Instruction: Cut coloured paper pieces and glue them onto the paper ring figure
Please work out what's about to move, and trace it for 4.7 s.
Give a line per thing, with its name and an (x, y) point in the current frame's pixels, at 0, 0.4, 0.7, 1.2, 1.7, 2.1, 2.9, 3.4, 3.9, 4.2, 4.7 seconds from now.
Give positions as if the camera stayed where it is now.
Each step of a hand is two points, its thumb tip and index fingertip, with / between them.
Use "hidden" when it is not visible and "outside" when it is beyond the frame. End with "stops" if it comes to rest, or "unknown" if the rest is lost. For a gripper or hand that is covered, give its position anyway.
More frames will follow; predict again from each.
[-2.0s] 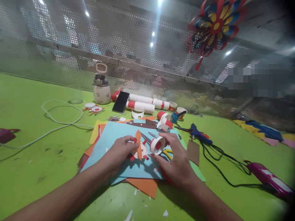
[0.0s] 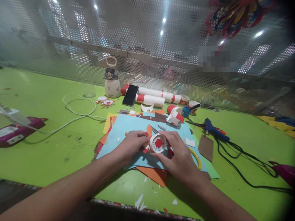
white paper cup ring with red hexagon: (158, 143) (167, 138) (160, 141) (159, 142) (157, 144) (156, 146) (157, 145) (158, 146) (160, 145) stops
paper turtle body with orange head and red legs: (148, 141) (149, 140) (148, 140) (150, 141) (150, 142) (150, 142) (151, 140) (153, 140) (156, 140) stops
left hand: (151, 142)/(150, 144) (150, 139)/(146, 141) (152, 139)/(149, 140) (148, 133)/(150, 136) (149, 134)/(152, 139) (152, 136)/(153, 141) (158, 148)/(157, 143) (161, 148)/(159, 143) (160, 148)/(166, 140) (157, 140)/(161, 137) (159, 139)/(161, 135)
right hand: (155, 151)/(158, 134) (163, 145)/(166, 127) (158, 148)/(159, 130) (158, 149)/(157, 131) (158, 152)/(155, 132) (155, 154)/(155, 136) (157, 154)/(155, 139) (159, 153)/(156, 137) (161, 153)/(159, 138) (161, 152)/(159, 136) (162, 154)/(160, 136)

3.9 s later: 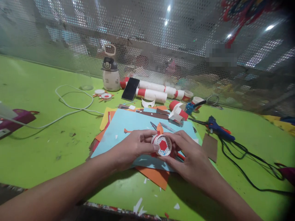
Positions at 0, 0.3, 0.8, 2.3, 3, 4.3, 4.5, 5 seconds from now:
paper turtle body with orange head and red legs: (158, 140) (159, 140) (159, 139) (164, 138) (160, 135) (159, 138) (159, 139) (163, 143)
left hand: (164, 150)/(170, 141) (160, 140)/(164, 136) (163, 139)/(164, 134) (164, 139)/(165, 134) (165, 137)/(163, 139) (168, 143)/(162, 141) (165, 141)/(160, 140) (170, 149)/(162, 147)
right hand: (163, 153)/(161, 137) (163, 153)/(162, 135) (164, 156)/(163, 135) (166, 153)/(167, 135) (159, 153)/(164, 132) (164, 150)/(163, 145) (172, 140)/(168, 140) (168, 142)/(167, 147)

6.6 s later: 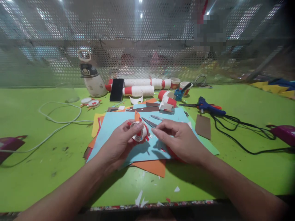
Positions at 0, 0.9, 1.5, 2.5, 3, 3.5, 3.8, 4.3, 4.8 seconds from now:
paper turtle body with orange head and red legs: (140, 127) (140, 132) (139, 133) (136, 130) stops
left hand: (145, 124)/(143, 129) (146, 124)/(145, 131) (145, 125)/(145, 132) (147, 125)/(144, 128) (146, 127)/(138, 123) (145, 128)/(137, 116) (144, 129)/(137, 114) (144, 130)/(135, 114) (143, 131)/(136, 114)
right hand: (153, 131)/(155, 139) (153, 140)/(153, 148) (153, 140)/(152, 148) (151, 140)/(143, 133) (148, 138)/(149, 141) (149, 139)/(149, 145) (149, 139)/(150, 146) stops

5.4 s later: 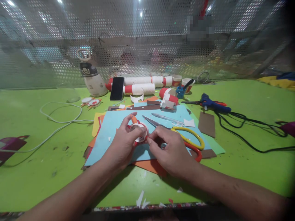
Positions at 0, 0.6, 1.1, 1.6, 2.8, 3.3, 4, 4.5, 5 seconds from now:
white paper cup ring with red hexagon: (139, 133) (139, 131) (144, 135) (145, 133) (150, 133) (153, 135) (149, 131) stops
paper turtle body with orange head and red legs: (138, 130) (139, 125) (144, 128) (146, 126) (147, 127) (150, 130) (144, 128) stops
left hand: (146, 129)/(139, 112) (152, 134)/(137, 107) (153, 140)/(139, 105) (149, 130)/(148, 127) (143, 131)/(147, 120) (147, 137)/(151, 122) (145, 130)/(147, 122) (147, 132)/(151, 123) (147, 131)/(149, 123)
right hand: (151, 140)/(152, 147) (150, 137)/(150, 129) (151, 135)/(151, 133) (153, 135)/(152, 133) (163, 131)/(157, 126) (163, 128)/(157, 126) (155, 141)/(153, 119) (153, 143)/(150, 121) (154, 143)/(150, 122)

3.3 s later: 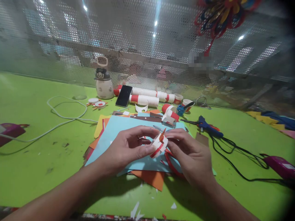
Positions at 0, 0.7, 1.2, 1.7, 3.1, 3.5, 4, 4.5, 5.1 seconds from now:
white paper cup ring with red hexagon: (160, 146) (157, 143) (158, 142) (159, 142) (162, 149) (163, 150) (166, 151) (166, 157) (166, 155)
paper turtle body with orange head and red legs: (158, 141) (153, 139) (154, 138) (154, 139) (156, 143) (157, 144) (159, 146) (161, 151) (161, 150)
left hand: (156, 147)/(160, 135) (154, 141)/(157, 134) (156, 143)/(159, 135) (156, 142)/(157, 135) (157, 150)/(161, 134) (157, 152)/(162, 134) (161, 157)/(168, 136) (162, 160)/(170, 142) (159, 159)/(166, 137)
right hand: (168, 142)/(164, 139) (159, 152)/(162, 132) (158, 154)/(159, 134) (160, 154)/(159, 134) (167, 155)/(166, 137) (167, 156)/(167, 139) (181, 151)/(180, 145) (180, 158)/(169, 149) (179, 157)/(170, 147)

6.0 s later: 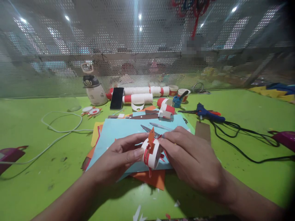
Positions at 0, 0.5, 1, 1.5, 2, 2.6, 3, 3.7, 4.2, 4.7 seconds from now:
white paper cup ring with red hexagon: (153, 153) (153, 155) (152, 155) (152, 155) (152, 156) (154, 156) (155, 154) (151, 150) (147, 142) (143, 150)
left hand: (146, 151)/(152, 136) (145, 151)/(152, 140) (144, 150)/(153, 135) (144, 150)/(153, 136) (146, 151)/(155, 134) (148, 155)/(158, 135) (146, 152)/(151, 137) (151, 156)/(157, 141) (141, 140)/(151, 135) (142, 134)/(151, 153)
right hand: (167, 151)/(157, 146) (165, 146)/(157, 147) (165, 148)/(157, 147) (165, 150)/(159, 153) (163, 150)/(160, 155) (164, 152)/(161, 160) (162, 149)/(158, 153) (161, 145)/(156, 147) (159, 145)/(158, 141) (155, 154)/(150, 156)

